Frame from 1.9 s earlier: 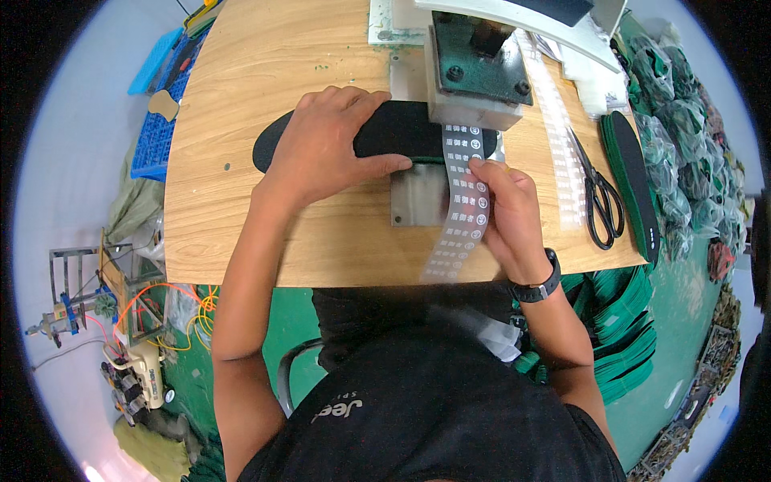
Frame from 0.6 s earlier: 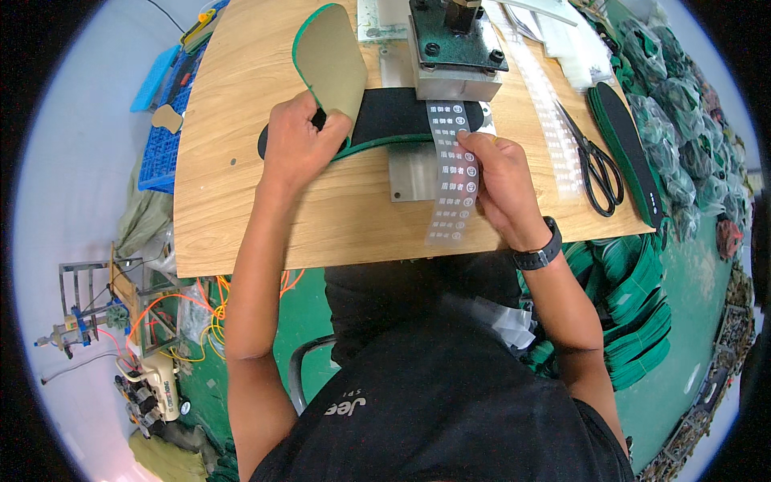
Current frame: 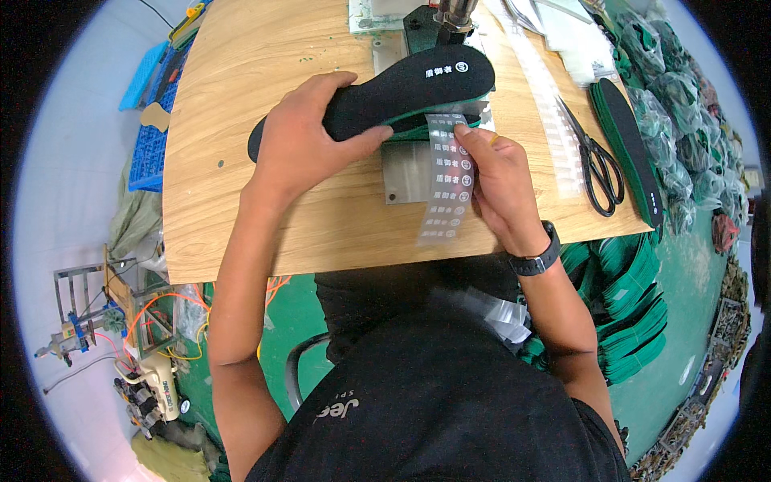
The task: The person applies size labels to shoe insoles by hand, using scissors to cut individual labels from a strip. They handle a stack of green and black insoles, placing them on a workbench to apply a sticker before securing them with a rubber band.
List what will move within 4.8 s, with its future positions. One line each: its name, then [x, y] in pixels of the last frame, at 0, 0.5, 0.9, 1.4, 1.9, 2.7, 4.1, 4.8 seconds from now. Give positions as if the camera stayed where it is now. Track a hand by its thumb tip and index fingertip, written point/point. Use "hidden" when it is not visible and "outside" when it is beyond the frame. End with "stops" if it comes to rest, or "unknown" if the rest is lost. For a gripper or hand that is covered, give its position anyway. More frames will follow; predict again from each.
stack of black and green insoles: [367, 106] [351, 114] [345, 110] [362, 114] [360, 109] [335, 108] [325, 102] [348, 102]
clear strip of white labels: [449, 177] [501, 181] [454, 166] [448, 174] [469, 166] [463, 158] [446, 152] [444, 167]
left hand: [375, 127]/[352, 82] [340, 104]/[330, 100] [318, 92]/[316, 107] [359, 115]/[342, 89] [364, 126]/[352, 89] [304, 95]/[307, 109] [305, 97]/[308, 101] [342, 120]/[329, 90]
right hand: [461, 129]/[457, 152] [524, 145]/[510, 149] [465, 131]/[464, 152] [461, 127]/[455, 155] [496, 135]/[481, 153] [487, 127]/[474, 143] [459, 136]/[456, 159] [451, 137]/[449, 164]

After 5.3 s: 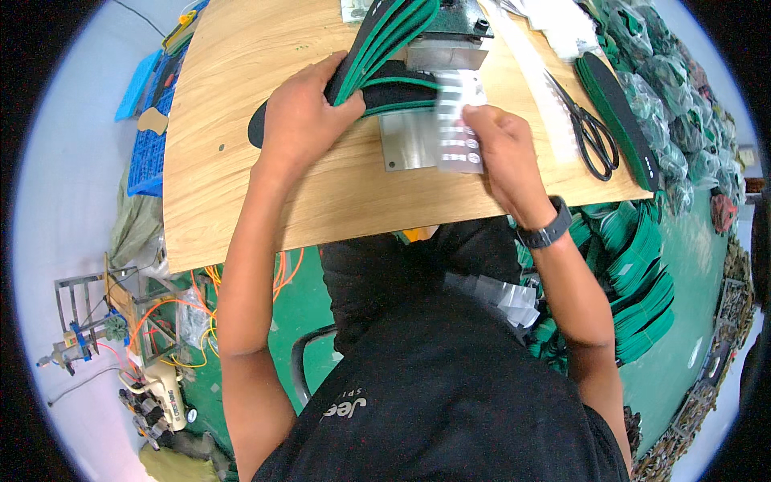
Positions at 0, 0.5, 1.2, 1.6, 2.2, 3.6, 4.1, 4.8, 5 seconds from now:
stack of black and green insoles: [359, 75] [314, 69] [311, 76] [316, 76] [352, 78] [344, 77] [279, 76] [335, 81] [357, 87]
clear strip of white labels: [458, 123] [444, 115] [443, 111] [443, 112] [475, 111] [445, 104] [432, 99] [435, 112] [437, 111]
left hand: [360, 96]/[345, 60] [311, 73]/[311, 80] [319, 74]/[316, 81] [326, 80]/[318, 86] [354, 105]/[338, 61] [348, 111]/[328, 59] [291, 81]/[284, 79] [333, 101]/[310, 66] [347, 117]/[327, 49]
right hand: [472, 106]/[463, 126] [454, 104]/[450, 127] [449, 100]/[443, 127] [448, 100]/[443, 130] [485, 104]/[472, 120] [464, 104]/[457, 124] [447, 102]/[445, 123] [448, 101]/[449, 126] [452, 103]/[452, 128]

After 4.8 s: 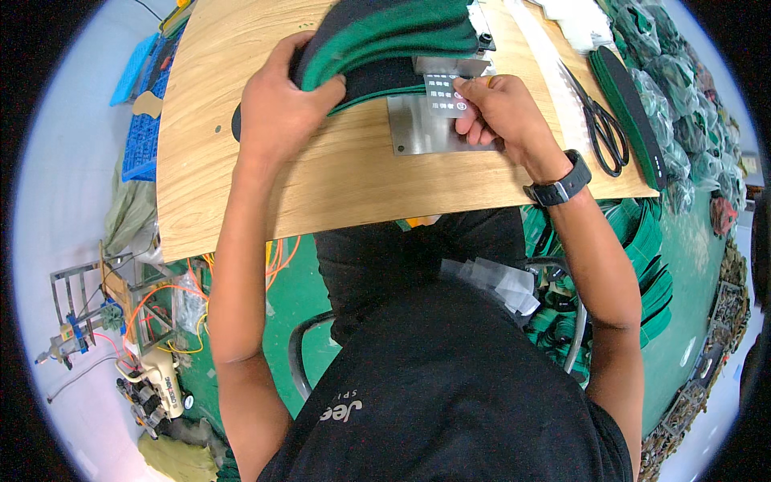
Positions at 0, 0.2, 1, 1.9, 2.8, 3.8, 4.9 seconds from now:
stack of black and green insoles: [337, 58] [361, 64] [272, 40] [291, 53] [328, 46] [324, 47] [352, 56]
clear strip of white labels: [443, 94] [446, 93] [446, 80] [439, 82] [441, 90] [438, 89] [491, 84]
left hand: [336, 79]/[311, 42] [349, 96]/[330, 24] [290, 59]/[280, 47] [306, 74]/[297, 38] [322, 77]/[309, 36] [319, 80]/[303, 41] [335, 93]/[318, 19]
right hand: [458, 82]/[457, 108] [462, 85]/[460, 111] [458, 84]/[459, 111] [455, 85]/[463, 115] [453, 84]/[461, 114] [457, 95]/[461, 115] [521, 82]/[504, 89]

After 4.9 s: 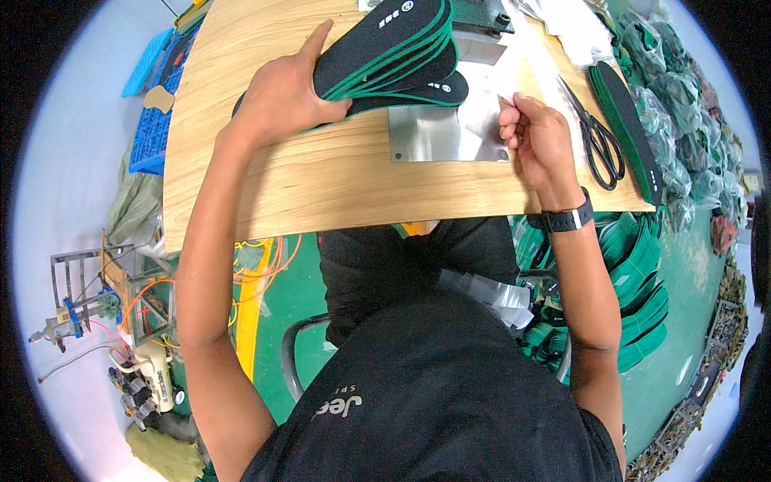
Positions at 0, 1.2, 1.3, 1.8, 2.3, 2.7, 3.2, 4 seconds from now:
stack of black and green insoles: [355, 66] [277, 49] [281, 51] [304, 46] [315, 57] [323, 84] [317, 94] [309, 133]
single black insole: hidden [356, 93] [357, 92] [355, 92] [358, 93] [376, 96] [367, 98] [329, 167]
clear strip of white labels: [487, 96] [437, 85] [438, 85] [439, 83] [505, 87] [503, 96] [503, 96] hidden
left hand: [338, 101]/[326, 30] [294, 76]/[283, 54] [296, 76]/[283, 55] [307, 81]/[296, 50] [314, 102]/[291, 61] [313, 128]/[290, 57] [343, 115]/[326, 41] [294, 161]/[296, 91]
right hand: [516, 95]/[500, 102] [453, 94]/[460, 116] [453, 94]/[459, 116] [458, 97]/[458, 116] [523, 98]/[529, 125] [594, 104]/[590, 105] [432, 148]/[430, 139] [408, 171]/[403, 158]

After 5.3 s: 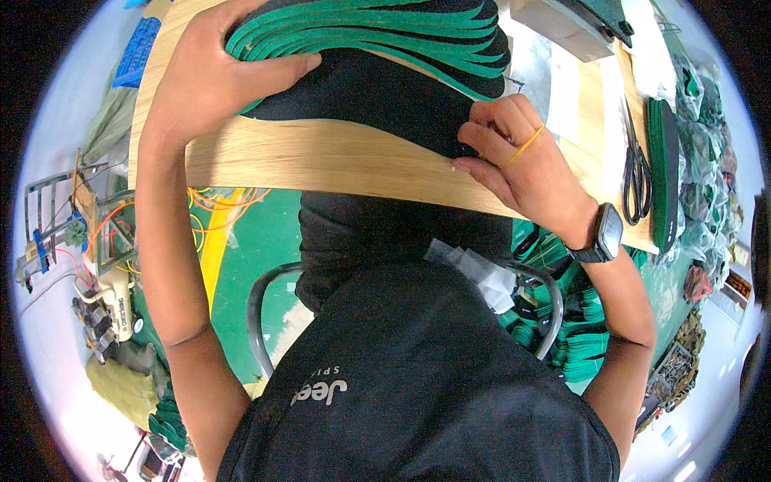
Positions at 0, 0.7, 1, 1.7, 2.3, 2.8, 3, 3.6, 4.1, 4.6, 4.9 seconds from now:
stack of black and green insoles: [343, 30] [347, 40] [348, 42] [349, 44] hidden outside stops
single black insole: [355, 94] [364, 100] [366, 101] [365, 99] [366, 77] stops
clear strip of white labels: hidden hidden hidden hidden hidden [590, 111] [604, 129] [536, 203] [526, 168] [546, 191] [556, 219]
small clear piece with two labels: hidden hidden hidden hidden hidden hidden hidden hidden hidden [489, 224] [500, 248]
black scissors: [634, 163] [634, 163] [634, 163] [634, 163] [634, 163] [634, 163] [634, 163] [634, 163] [628, 158] [534, 287] [520, 293]
left hand: [300, 69]/[306, 8] [277, 77]/[294, 13] [285, 74]/[296, 11] [291, 73]/[300, 11] unknown
right hand: [467, 169]/[468, 134] [478, 169]/[470, 135] [473, 167]/[477, 133] [464, 198]/[467, 163] [456, 189]/[470, 149] [572, 132]/[575, 129] [575, 157]/[578, 155] [546, 186]/[528, 175] [636, 190]/[654, 170] [546, 351]/[522, 260] [524, 364]/[506, 265]

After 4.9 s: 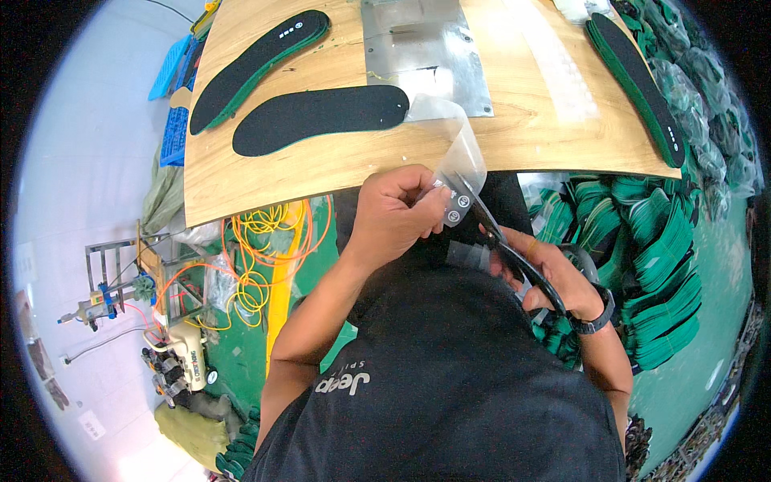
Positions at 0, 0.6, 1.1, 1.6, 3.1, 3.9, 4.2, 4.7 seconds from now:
single black insole: [318, 114] [318, 114] [318, 114] [283, 139] [355, 77] [350, 74] [348, 72] hidden
small clear piece with two labels: [451, 202] [470, 187] [486, 190] [379, 238] [420, 74] [416, 60] stops
black scissors: [508, 251] [596, 145] [591, 73] stops
left hand: [445, 190]/[442, 205] [462, 183]/[451, 173] [467, 197]/[464, 192] [279, 166]/[271, 138] [348, 102]/[343, 70] unknown
right hand: [517, 318]/[488, 228] [586, 164]/[606, 140] [488, 209]/[494, 203] [395, 235]/[382, 216] [435, 92]/[432, 76] [435, 82]/[427, 67] [434, 85]/[427, 68] [429, 90]/[425, 68]

